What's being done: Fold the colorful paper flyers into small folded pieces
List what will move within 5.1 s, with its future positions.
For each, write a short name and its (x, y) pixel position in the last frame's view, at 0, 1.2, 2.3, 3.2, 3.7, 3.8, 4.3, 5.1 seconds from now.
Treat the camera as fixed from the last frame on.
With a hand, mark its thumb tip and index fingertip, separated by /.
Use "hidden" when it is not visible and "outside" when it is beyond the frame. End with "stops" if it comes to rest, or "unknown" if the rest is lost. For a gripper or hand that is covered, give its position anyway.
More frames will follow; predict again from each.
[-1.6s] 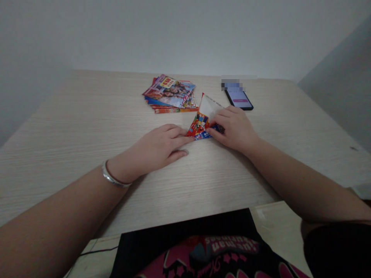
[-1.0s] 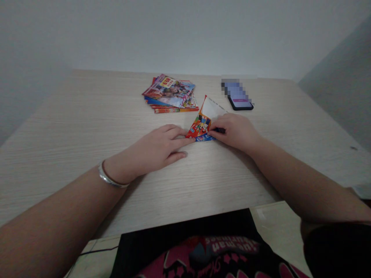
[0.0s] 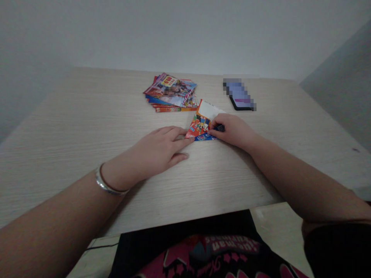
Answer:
colorful folded paper flyer: (208, 122) (208, 123) (208, 123) (210, 123) (205, 123) (203, 123) (199, 123) (198, 123)
left hand: (188, 155)/(192, 141) (188, 166)/(194, 145) (192, 160)/(196, 140) (190, 153)/(195, 134) (192, 159)/(194, 148) (194, 160)/(190, 150) (194, 166)/(197, 142) (192, 160)/(200, 141)
right hand: (209, 132)/(209, 132) (203, 134)/(208, 136) (204, 135)/(208, 136) (205, 136)/(209, 137) (207, 127)/(207, 119) (207, 127)/(208, 117) (212, 121)/(207, 113) (213, 120)/(210, 122)

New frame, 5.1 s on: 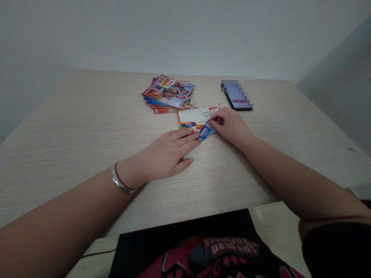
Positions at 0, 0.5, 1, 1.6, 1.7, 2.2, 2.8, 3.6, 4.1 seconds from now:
left hand: (191, 161)/(199, 142) (192, 160)/(199, 143) (192, 161)/(199, 143) (192, 161)/(200, 142) (192, 161)/(200, 142) (191, 161)/(200, 145) (193, 152)/(191, 152) (193, 145)/(188, 142) (192, 139)/(187, 144)
right hand: (212, 122)/(209, 124) (201, 135)/(207, 122) (206, 133)/(212, 121) (220, 128)/(228, 121) (223, 127)/(229, 120) (208, 132)/(207, 130) (210, 132)/(209, 132) (200, 136)/(199, 137) (198, 139)/(196, 140)

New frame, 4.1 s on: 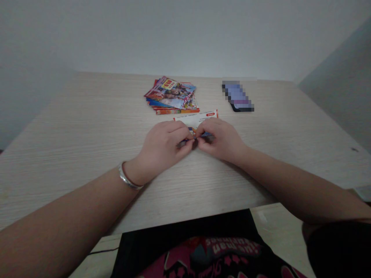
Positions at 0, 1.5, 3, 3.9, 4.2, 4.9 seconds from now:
colorful folded paper flyer: (195, 124) (199, 124) (199, 132) (204, 127) (200, 132) (199, 128)
left hand: (192, 139)/(188, 144) (181, 136)/(183, 138) (184, 145)/(181, 148) (175, 138)/(178, 138) (185, 147)/(193, 138) (194, 151)/(196, 148)
right hand: (199, 139)/(197, 140) (209, 130)/(208, 131) (208, 136)/(209, 139) (221, 131)/(223, 132) (218, 137)/(216, 138) (210, 135)/(207, 119)

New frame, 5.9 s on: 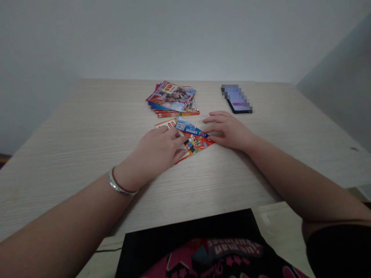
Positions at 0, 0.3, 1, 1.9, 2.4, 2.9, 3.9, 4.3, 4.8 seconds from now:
colorful folded paper flyer: (185, 137) (186, 138) (185, 140) (183, 138) (180, 137) (179, 138) (180, 142) stops
left hand: (186, 150)/(185, 139) (185, 150)/(185, 140) (186, 152)/(185, 139) (190, 156)/(185, 156) (177, 133)/(171, 138) (175, 136)/(171, 139) (172, 140)/(169, 143) (173, 141)/(168, 144) (178, 143)/(179, 138)
right hand: (208, 138)/(202, 134) (214, 140)/(210, 141) (210, 145)/(205, 140) (206, 146)/(200, 143) (204, 145)/(202, 146) (204, 145)/(194, 142) (201, 147)/(194, 144) (213, 143)/(209, 140) (200, 146)/(191, 146)

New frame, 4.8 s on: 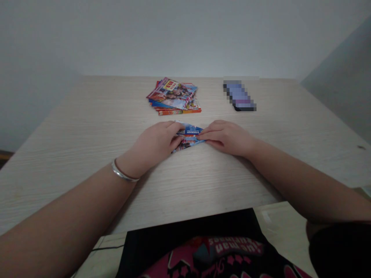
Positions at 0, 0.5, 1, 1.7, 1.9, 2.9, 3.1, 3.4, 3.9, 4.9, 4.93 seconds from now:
colorful folded paper flyer: (184, 137) (184, 134) (182, 132) (180, 129) (179, 130) (176, 131) stops
left hand: (182, 137)/(182, 133) (188, 147)/(192, 138) (182, 143)/(185, 136) (188, 148)/(192, 133) (188, 148)/(191, 133) (194, 155)/(195, 132) (193, 155)/(195, 132) stops
right hand: (205, 141)/(196, 141) (206, 138)/(197, 138) (202, 137)/(198, 138) (203, 135)/(199, 136) (202, 135)/(198, 136) (205, 132)/(201, 133) (205, 132)/(202, 134) (207, 132)/(203, 134) (208, 132)/(204, 135) (211, 132)/(207, 133) (211, 132)/(207, 133)

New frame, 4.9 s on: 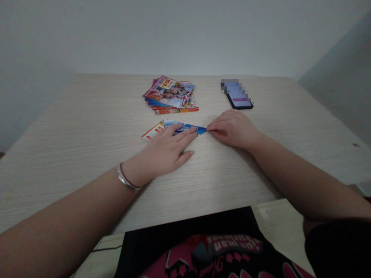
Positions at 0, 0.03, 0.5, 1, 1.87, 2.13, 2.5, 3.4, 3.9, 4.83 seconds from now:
colorful folded paper flyer: (174, 131) (174, 131) (173, 132) (173, 132) (172, 132) (173, 132) (172, 132) (176, 130) (181, 130) (189, 126)
left hand: (194, 153)/(196, 135) (194, 153)/(196, 135) (194, 152)/(199, 136) (194, 152)/(198, 136) (193, 152)/(197, 136) (193, 152)/(197, 136) (194, 152)/(197, 135) (193, 155)/(197, 136) (185, 158)/(190, 145) unknown
right hand: (211, 131)/(207, 133) (211, 131)/(207, 133) (209, 133)/(202, 132) (211, 132)/(205, 134) (210, 131)/(206, 134) (217, 127)/(213, 129) (209, 134)/(203, 135) (211, 133)/(205, 135) (215, 132)/(209, 134) (220, 129)/(220, 131)

